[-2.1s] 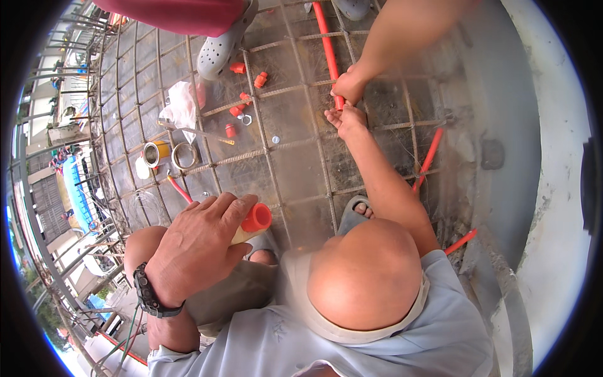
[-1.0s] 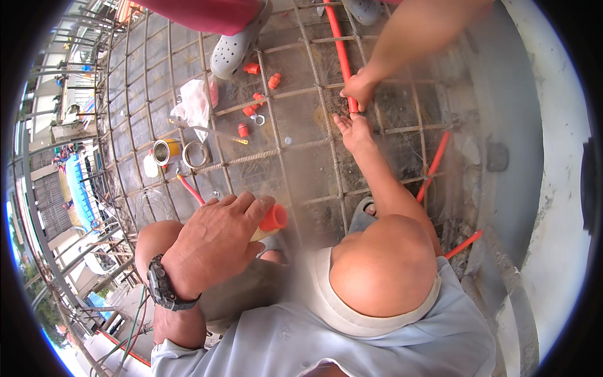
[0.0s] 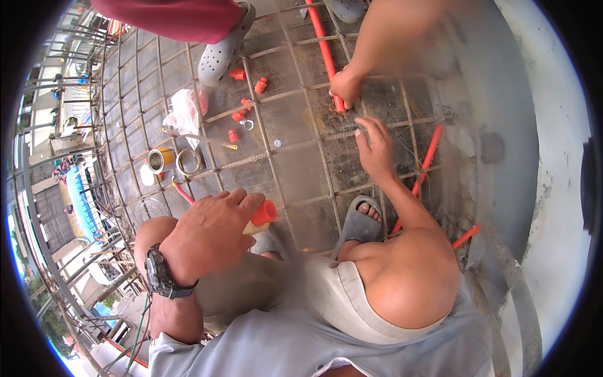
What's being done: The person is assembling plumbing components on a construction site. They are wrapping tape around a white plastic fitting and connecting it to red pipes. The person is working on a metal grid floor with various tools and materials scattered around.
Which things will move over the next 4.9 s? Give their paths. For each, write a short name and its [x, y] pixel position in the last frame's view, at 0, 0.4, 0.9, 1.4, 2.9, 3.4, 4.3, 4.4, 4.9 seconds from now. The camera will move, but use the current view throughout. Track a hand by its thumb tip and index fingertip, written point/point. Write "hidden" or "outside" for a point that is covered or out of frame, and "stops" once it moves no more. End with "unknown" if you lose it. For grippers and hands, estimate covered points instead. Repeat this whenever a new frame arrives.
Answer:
tape-wrapped white junction box with orange connectors: [257, 219] [259, 233] [239, 260] [270, 258] [289, 225] [276, 239] [273, 236] [275, 237] [278, 235]
left hand: [246, 241]/[257, 199] [252, 256]/[258, 211] [244, 283]/[236, 243] [274, 281]/[267, 240] [276, 244]/[286, 213] [260, 245]/[270, 234] [259, 255]/[270, 218] [262, 257]/[273, 219] [261, 251]/[268, 229]
right hand: [360, 133]/[360, 124] [382, 127]/[388, 124] [350, 127]/[367, 107] [343, 111]/[360, 104] [330, 132]/[336, 124] [328, 127]/[332, 106] [334, 120]/[334, 120] [334, 120]/[335, 119] [333, 119]/[329, 110]

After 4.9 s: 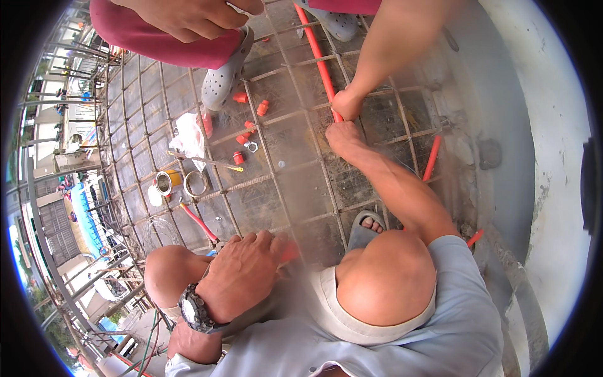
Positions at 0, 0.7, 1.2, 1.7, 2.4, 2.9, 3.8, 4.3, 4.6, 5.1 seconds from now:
tape-wrapped white junction box with orange connectors: [285, 254] [313, 208] [336, 193] [282, 192] [163, 143] [145, 270] [234, 189] [301, 168] [318, 179] [330, 174]
small open yellow can: [168, 181] [168, 181] [168, 181] [168, 181] [168, 181] [168, 181] [168, 181] [168, 182] [173, 176] [189, 206]
left hand: [270, 269]/[275, 248] [320, 205]/[319, 178] [336, 184]/[327, 168] [290, 189]/[293, 165] [158, 133]/[161, 111] [137, 264]/[137, 253] [220, 184]/[224, 181] [181, 186]/[157, 183] [187, 177]/[159, 169] [212, 214]/[175, 193]
right hand: [334, 137]/[330, 128] [339, 195]/[319, 179] [353, 188]/[344, 182] [348, 205]/[345, 199] [340, 185]/[347, 172] [257, 148]/[266, 145] [243, 177]/[240, 176] [313, 170]/[296, 148] [328, 183]/[312, 157] [349, 182]/[325, 154]

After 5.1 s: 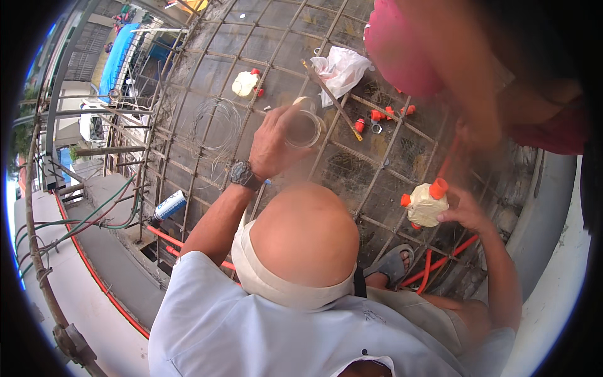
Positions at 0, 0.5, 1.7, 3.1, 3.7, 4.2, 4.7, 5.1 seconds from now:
tape-wrapped white junction box with orange connectors: [427, 205] [419, 227] [397, 224] [439, 195] [426, 199] [442, 171] [430, 177] [430, 180]
small open yellow can: [301, 127] [345, 177] [339, 171] [341, 168] [351, 170] stops
left hand: [310, 151]/[301, 104] [339, 195]/[356, 162] [335, 196]/[331, 181] [336, 188]/[330, 175] [349, 148]/[352, 136] [412, 167]/[406, 153] [424, 169]/[417, 165] [423, 174]/[418, 169]
right hand: [439, 222]/[432, 188] [430, 242]/[421, 215] [408, 239]/[402, 212] [444, 207]/[441, 196] [437, 203]/[436, 193] [453, 175]/[452, 160] [441, 176]/[440, 162] [439, 182]/[444, 172]

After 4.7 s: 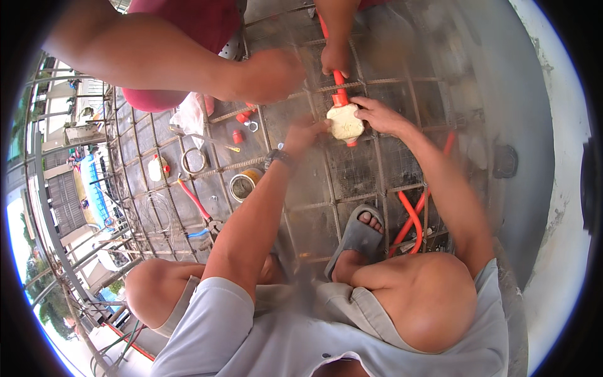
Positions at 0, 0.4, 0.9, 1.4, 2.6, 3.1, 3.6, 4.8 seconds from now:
tape-wrapped white junction box with orange connectors: [345, 122] [346, 124] [346, 126] [340, 123] [346, 128] [365, 174] [344, 162] [345, 159]
left hand: [326, 122]/[324, 121] [331, 126]/[328, 124] [330, 128]/[329, 122] [319, 130]/[318, 129] [324, 134]/[326, 129] [321, 119]/[325, 129] [330, 127]/[326, 134] [336, 140]/[318, 150]
right hand: [354, 112]/[349, 99] [355, 120]/[358, 104] [350, 132]/[362, 110] [356, 140]/[364, 118] [343, 144]/[362, 113] [355, 195]/[378, 158] [335, 178]/[355, 148] [336, 175]/[362, 147]

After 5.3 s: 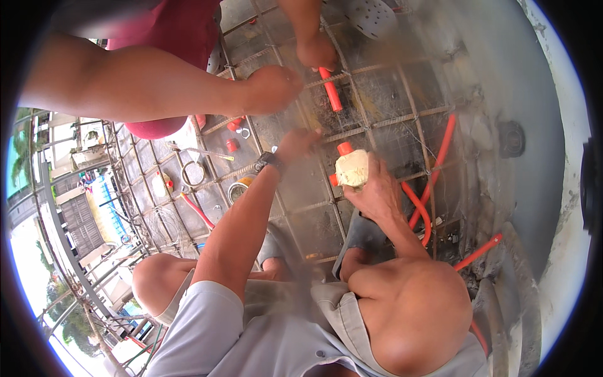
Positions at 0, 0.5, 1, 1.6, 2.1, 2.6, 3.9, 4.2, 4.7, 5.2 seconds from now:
tape-wrapped white junction box with orange connectors: [353, 169] [390, 90] [373, 95] [364, 101] [362, 101] [366, 101] [395, 98] [397, 97] [381, 103] [364, 103]
left hand: [321, 131]/[313, 142] [321, 120]/[313, 111] [348, 123]/[338, 114] [350, 122]/[344, 117] [350, 117]/[345, 112] [354, 127]/[349, 114] [364, 120]/[366, 126] [355, 122]/[355, 126] [349, 125]/[348, 130] [351, 127]/[348, 127]
right hand: [351, 186]/[371, 149] [391, 108]/[405, 77] [373, 110]/[382, 87] [367, 98]/[373, 91] [366, 98]/[373, 98] [364, 103]/[375, 91] [392, 107]/[406, 84] [393, 104]/[407, 85] [381, 105]/[394, 89] [371, 103]/[373, 101]

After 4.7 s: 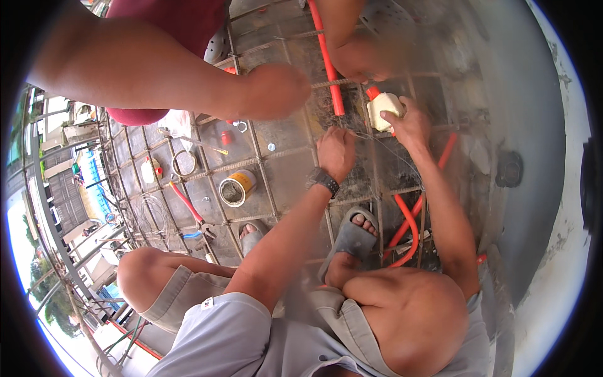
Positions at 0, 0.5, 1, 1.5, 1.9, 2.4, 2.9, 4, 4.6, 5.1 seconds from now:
tape-wrapped white junction box with orange connectors: [385, 111] [367, 109] [368, 110] [370, 109] [370, 111] [368, 116] [365, 118] stops
left hand: [350, 131]/[348, 134] [352, 133]/[348, 132] [338, 115]/[341, 114] [339, 111]/[337, 108] [339, 114]/[336, 108] [342, 114]/[337, 106] [346, 122]/[335, 108] [341, 116]/[336, 107] [340, 115]/[339, 111] [341, 113]/[339, 112]
right hand: [385, 114]/[400, 99] [374, 110]/[376, 107] [376, 113]/[375, 108] [379, 110]/[378, 107] [382, 114]/[377, 110] [381, 115]/[378, 115] [375, 118]/[376, 116] stops

